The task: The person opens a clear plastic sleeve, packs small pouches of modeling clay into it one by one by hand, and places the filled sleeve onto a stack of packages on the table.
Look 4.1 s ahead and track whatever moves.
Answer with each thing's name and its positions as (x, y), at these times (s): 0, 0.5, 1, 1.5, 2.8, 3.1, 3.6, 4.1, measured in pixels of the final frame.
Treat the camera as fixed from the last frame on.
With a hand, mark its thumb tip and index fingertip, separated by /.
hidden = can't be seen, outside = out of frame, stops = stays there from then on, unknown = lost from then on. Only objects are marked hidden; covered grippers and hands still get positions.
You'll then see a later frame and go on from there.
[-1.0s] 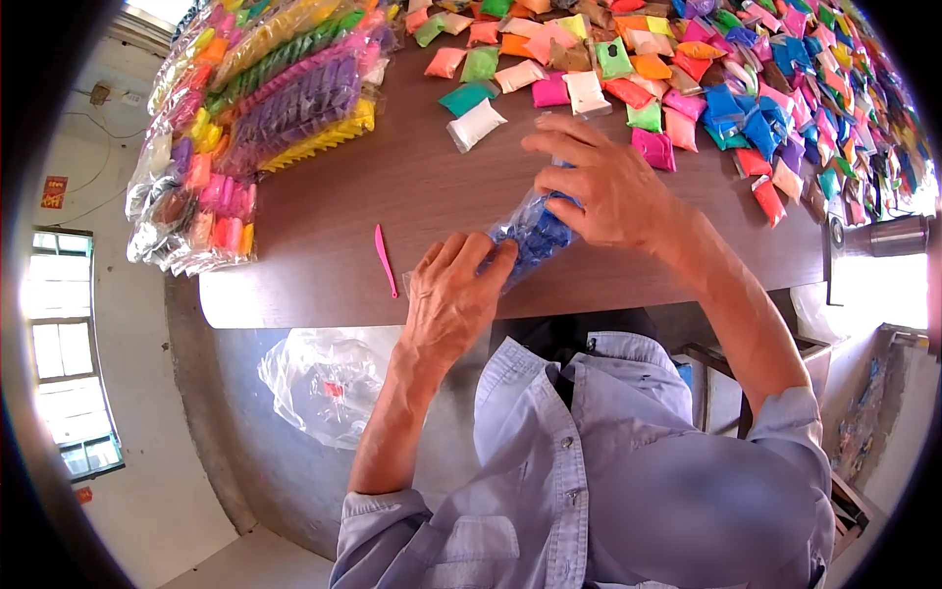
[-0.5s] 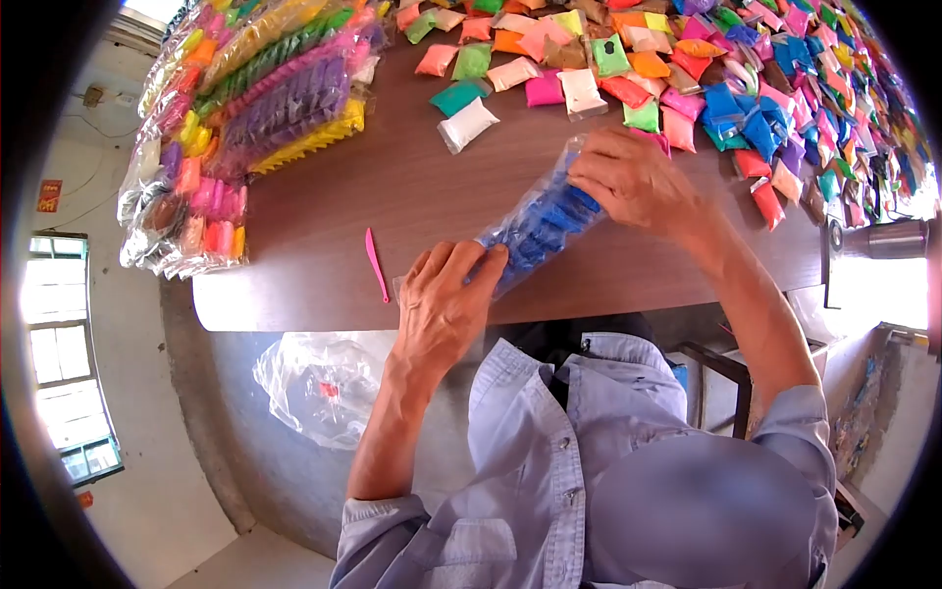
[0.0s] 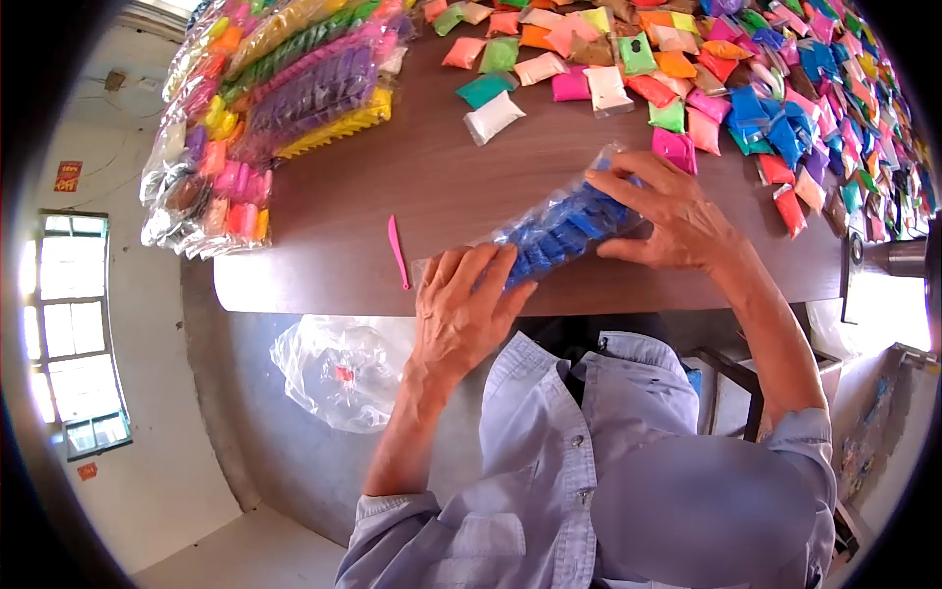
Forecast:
clear plastic sleeve of blue clay pouches: (551, 233) (532, 241) (530, 246) (535, 245) (293, 77) (295, 76) (282, 79) (275, 81)
left hand: (522, 284)/(512, 253) (483, 305)/(462, 275) (472, 308)/(454, 278) (442, 282)/(441, 263) (244, 87)/(235, 112) (241, 87)/(234, 107) (264, 121)/(276, 135) (269, 119)/(277, 131)
right hand: (612, 235)/(598, 180) (619, 235)/(607, 194) (633, 235)/(614, 200) (626, 224)/(623, 193) (319, 29)/(353, 40) (326, 39)/(352, 41) (322, 42)/(352, 40) (312, 45)/(347, 50)

